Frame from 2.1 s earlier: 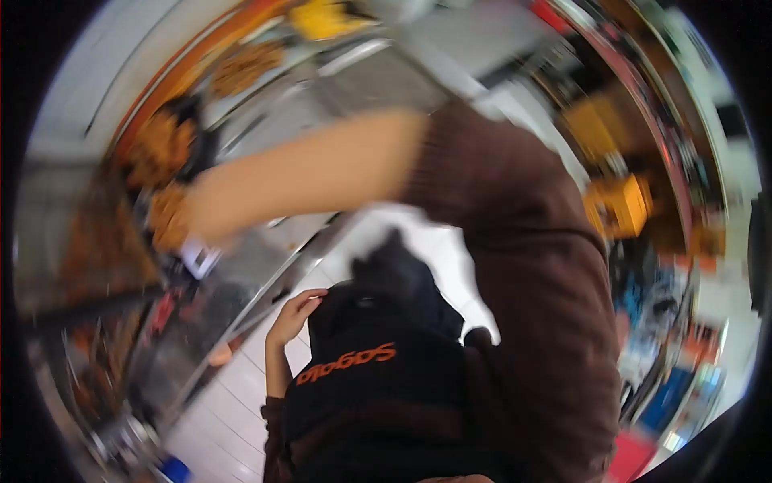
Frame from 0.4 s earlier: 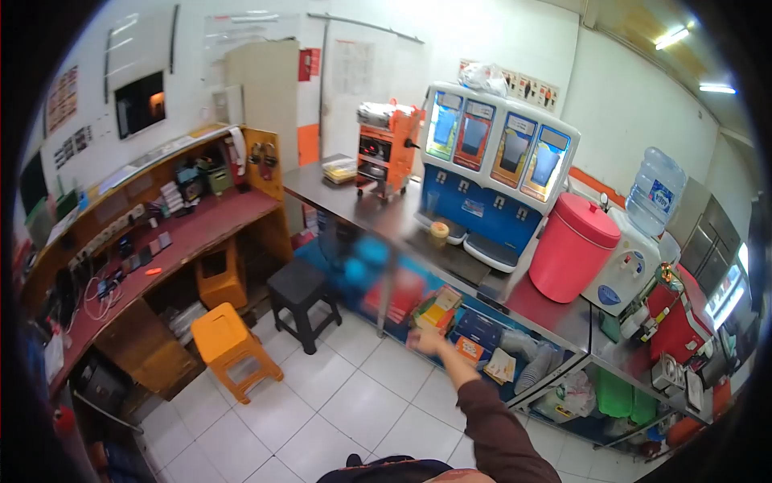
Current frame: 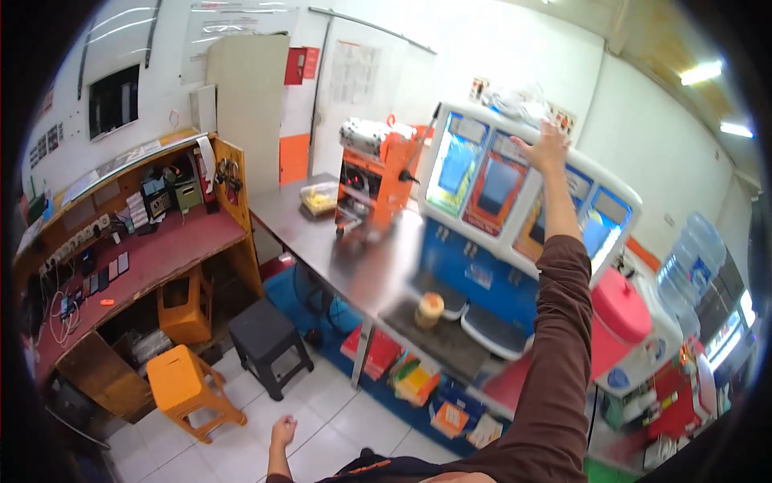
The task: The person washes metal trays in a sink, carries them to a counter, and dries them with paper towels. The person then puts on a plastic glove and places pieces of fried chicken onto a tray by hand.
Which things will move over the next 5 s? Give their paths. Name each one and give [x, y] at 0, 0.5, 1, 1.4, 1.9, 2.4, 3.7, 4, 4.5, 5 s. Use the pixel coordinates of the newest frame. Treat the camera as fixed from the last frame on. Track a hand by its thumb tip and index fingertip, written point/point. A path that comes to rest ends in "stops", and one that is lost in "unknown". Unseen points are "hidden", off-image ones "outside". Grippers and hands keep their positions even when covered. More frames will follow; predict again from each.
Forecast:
plastic pack of paper towels: [521, 106] [372, 114] [142, 202] outside hidden hidden hidden hidden hidden hidden
left hand: [296, 421]/[290, 416] [300, 469]/[299, 479] outside unknown
right hand: [513, 141]/[549, 119] [458, 148]/[487, 126] [224, 238]/[233, 201] outside unknown

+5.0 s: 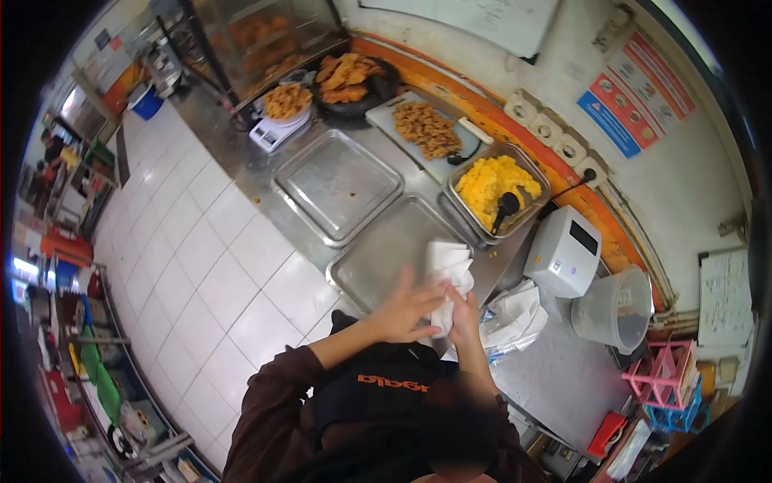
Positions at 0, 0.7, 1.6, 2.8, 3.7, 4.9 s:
white paper towel: [449, 278] [360, 274] [357, 272] [410, 327] [426, 327] [443, 244]
rectangular metal tray: [396, 254] [403, 262] stops
rectangular metal tray with a crumb: [338, 185] [338, 185] [338, 185] [343, 187] [326, 94] [333, 179]
left hand: [434, 325]/[444, 301] [342, 293]/[332, 281] [338, 288]/[331, 279] [280, 174]/[273, 178] [242, 95]/[245, 90] [343, 276]/[339, 269]
right hand: [451, 288]/[454, 276] [375, 284]/[365, 277] [381, 286]/[365, 275] [413, 337]/[421, 318] [422, 338]/[433, 322] [441, 264]/[438, 244]

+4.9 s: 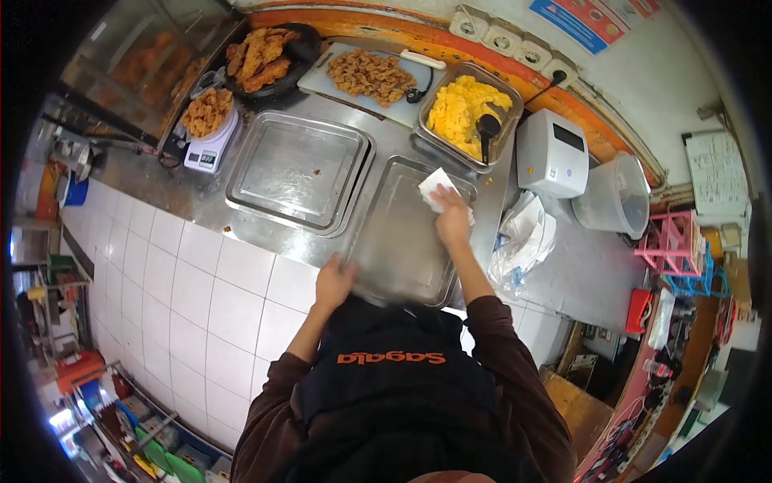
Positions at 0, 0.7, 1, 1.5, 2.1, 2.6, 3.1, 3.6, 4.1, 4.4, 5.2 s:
white paper towel: [442, 192] [376, 218] [381, 158] [456, 176] [382, 196] [438, 185] [392, 186] [459, 193] [451, 188] [377, 258] [413, 223]
rectangular metal tray: [408, 232] [408, 217] [405, 222] [405, 226] [404, 226] [403, 228] [402, 228] [410, 227] [413, 220] [415, 218] [416, 209]
left hand: [355, 267]/[346, 260] [355, 256]/[341, 260] [356, 257]/[342, 261] [357, 258]/[343, 261] [358, 260]/[343, 257] [359, 259]/[345, 252] [358, 257]/[344, 252] [363, 258]/[349, 259] [364, 256]/[352, 254] [363, 258]/[349, 257] [401, 233]/[401, 228]
right hand: [446, 212]/[436, 195] [389, 229]/[371, 222] [391, 176]/[373, 163] [457, 197]/[455, 177] [384, 210]/[373, 196] [441, 208]/[429, 191] [398, 203]/[381, 186] [462, 219]/[453, 196] [447, 214]/[441, 190] [408, 263]/[389, 248] [420, 230]/[421, 217]

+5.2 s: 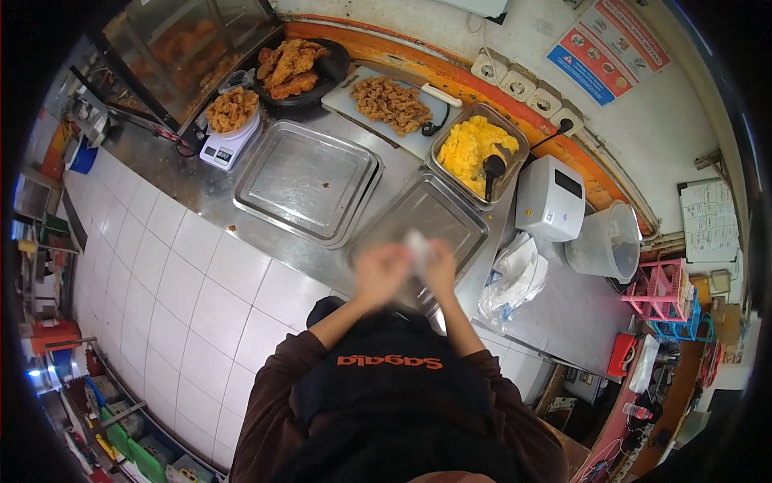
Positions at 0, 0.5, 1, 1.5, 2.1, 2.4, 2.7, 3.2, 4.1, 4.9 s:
white paper towel: [415, 249] [439, 207] [347, 249] [391, 210] [401, 179] [438, 196] [465, 225] [421, 196] [399, 302] [416, 314]
rectangular metal tray: [420, 235] [412, 244] [416, 235] [408, 245] [409, 249] [413, 251] [414, 254] [404, 247] [409, 249] [415, 247]
left hand: [403, 257]/[403, 252] [338, 267]/[330, 262] [349, 269]/[346, 268] [342, 276]/[336, 277] [347, 277]/[342, 271] [355, 286]/[347, 279] [355, 285]/[348, 276] [349, 280]/[340, 276] [345, 268]/[342, 271] [354, 264]/[348, 257]
right hand: [420, 256]/[423, 244] [442, 213]/[446, 201] [357, 249]/[349, 240] [395, 215]/[389, 207] [399, 184]/[398, 180] [443, 199]/[444, 194] [470, 230]/[469, 223] [427, 199]/[428, 198] [411, 304]/[397, 302] [419, 317]/[408, 310]

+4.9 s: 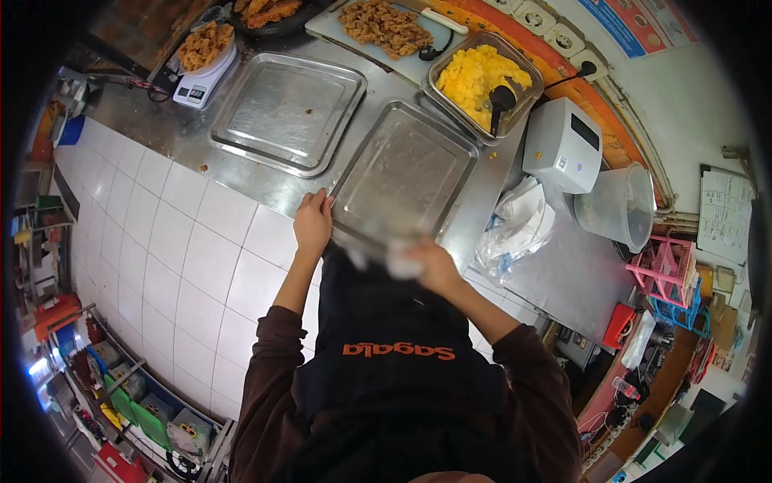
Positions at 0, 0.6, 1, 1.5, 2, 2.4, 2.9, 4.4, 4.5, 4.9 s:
white paper towel: [403, 260] [388, 248] [376, 192] [348, 172] [346, 179] [382, 117] [453, 154] [438, 219] [411, 257] [423, 225]
left hand: [332, 199]/[325, 191] [335, 199]/[327, 193] [336, 202]/[327, 194] [333, 202]/[325, 194] [330, 203]/[322, 195] [335, 201]/[326, 194] [337, 199]/[331, 194] [333, 201]/[324, 208] stops
right hand: [406, 263]/[393, 254] [404, 246]/[391, 239] [380, 195]/[379, 190] [362, 171]/[359, 164] [361, 176]/[353, 163] [391, 119]/[390, 114] [462, 156]/[460, 150] [447, 224]/[443, 220] [424, 253]/[423, 250] [431, 230]/[431, 228]

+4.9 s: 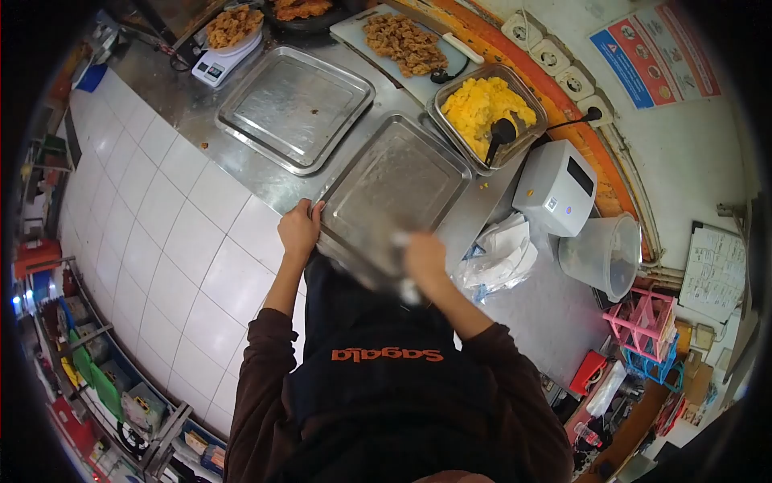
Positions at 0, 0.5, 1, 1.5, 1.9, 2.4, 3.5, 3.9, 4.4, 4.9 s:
white paper towel: [402, 242] [333, 242] [348, 283] [352, 250] [437, 181] [448, 170] [318, 221] [387, 270] [360, 227] [496, 191]
right hand: [409, 247]/[409, 246] [345, 240]/[344, 232] [366, 287]/[356, 281] [365, 254]/[358, 237] [441, 190]/[441, 180] [448, 178]/[449, 166] [330, 224]/[325, 211] [400, 267]/[388, 268] [379, 239]/[368, 227] [495, 200]/[503, 192]

